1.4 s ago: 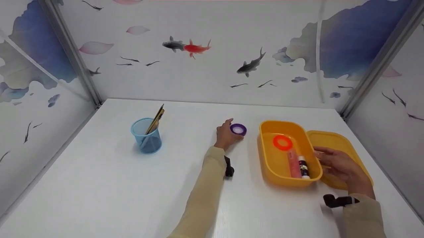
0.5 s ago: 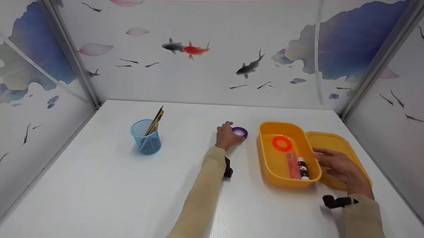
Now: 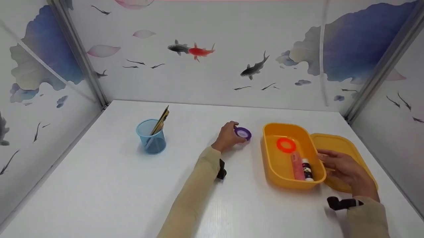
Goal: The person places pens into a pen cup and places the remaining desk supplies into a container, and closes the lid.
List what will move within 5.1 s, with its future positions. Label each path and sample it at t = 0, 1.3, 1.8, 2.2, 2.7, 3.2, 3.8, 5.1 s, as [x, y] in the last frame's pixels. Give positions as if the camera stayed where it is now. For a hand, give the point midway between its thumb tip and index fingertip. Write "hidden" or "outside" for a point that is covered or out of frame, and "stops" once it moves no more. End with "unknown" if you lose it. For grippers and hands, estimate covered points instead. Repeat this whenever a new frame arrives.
purple tape roll: [243, 134] [249, 136] [264, 142] [278, 148] [288, 156] [280, 169] stops
left hand: [245, 132] [251, 139] [265, 143] [278, 149] [288, 156] [283, 151] [266, 139] [271, 153]

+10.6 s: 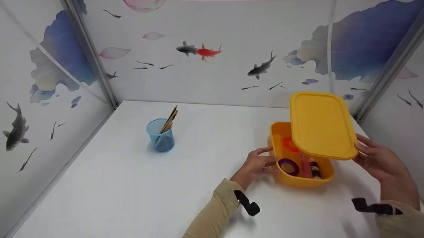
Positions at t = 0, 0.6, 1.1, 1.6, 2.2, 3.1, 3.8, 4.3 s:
yellow container lid: hidden hidden [302, 135] [305, 144] [304, 147] [302, 151] stops
left hand: [278, 153] [275, 143] [277, 139] [280, 146] [281, 148] stops

